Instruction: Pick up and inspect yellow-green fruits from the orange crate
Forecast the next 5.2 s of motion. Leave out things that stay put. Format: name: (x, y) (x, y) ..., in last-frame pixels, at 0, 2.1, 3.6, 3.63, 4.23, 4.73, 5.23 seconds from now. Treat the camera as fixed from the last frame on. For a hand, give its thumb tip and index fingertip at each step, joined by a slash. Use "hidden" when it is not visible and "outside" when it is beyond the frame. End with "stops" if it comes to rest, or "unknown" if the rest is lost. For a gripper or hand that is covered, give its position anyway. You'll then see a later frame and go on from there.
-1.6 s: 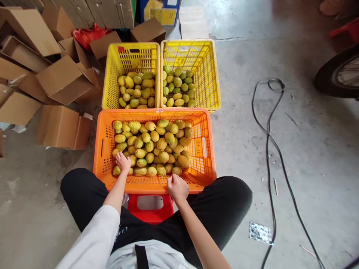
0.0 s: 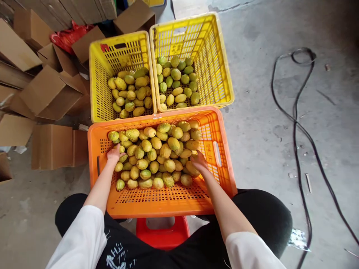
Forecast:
yellow oval fruit: (121, 150) (134, 203) (146, 220) (146, 220) (142, 214) (144, 208) (144, 210)
yellow-green oval fruit: hidden (180, 197) (179, 226) (177, 225) (171, 222) (168, 214) (171, 211)
left hand: (124, 153)/(119, 145) (121, 193)/(137, 192) (140, 206)/(142, 206) (140, 206)/(142, 206) (133, 204)/(143, 201) (136, 205)/(144, 196) (134, 201)/(145, 197)
right hand: (191, 157)/(194, 150) (184, 177)/(173, 192) (182, 213)/(173, 211) (183, 213)/(173, 211) (167, 227)/(167, 205) (170, 215)/(166, 202) (168, 215)/(170, 194)

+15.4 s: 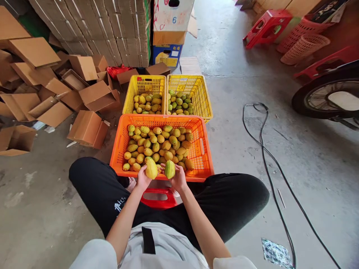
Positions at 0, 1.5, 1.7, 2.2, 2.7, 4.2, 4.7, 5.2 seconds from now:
right hand: (173, 163)/(168, 163) (167, 165)/(166, 165) (167, 166)/(166, 165) (170, 166)/(166, 164) (166, 167)/(167, 167) (167, 165)/(167, 167) stops

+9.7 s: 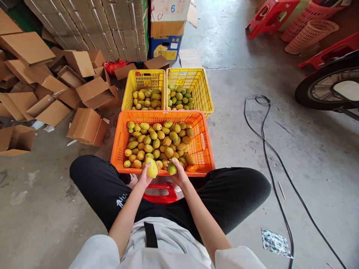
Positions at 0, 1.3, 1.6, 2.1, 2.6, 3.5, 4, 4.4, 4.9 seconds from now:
left hand: (151, 161)/(153, 160) (152, 161)/(152, 161) (150, 161)/(150, 159) (154, 162)/(153, 162) (147, 161)/(151, 159) (150, 159)/(150, 160) (141, 158)/(147, 157) (150, 159)/(152, 161) (143, 159)/(147, 157)

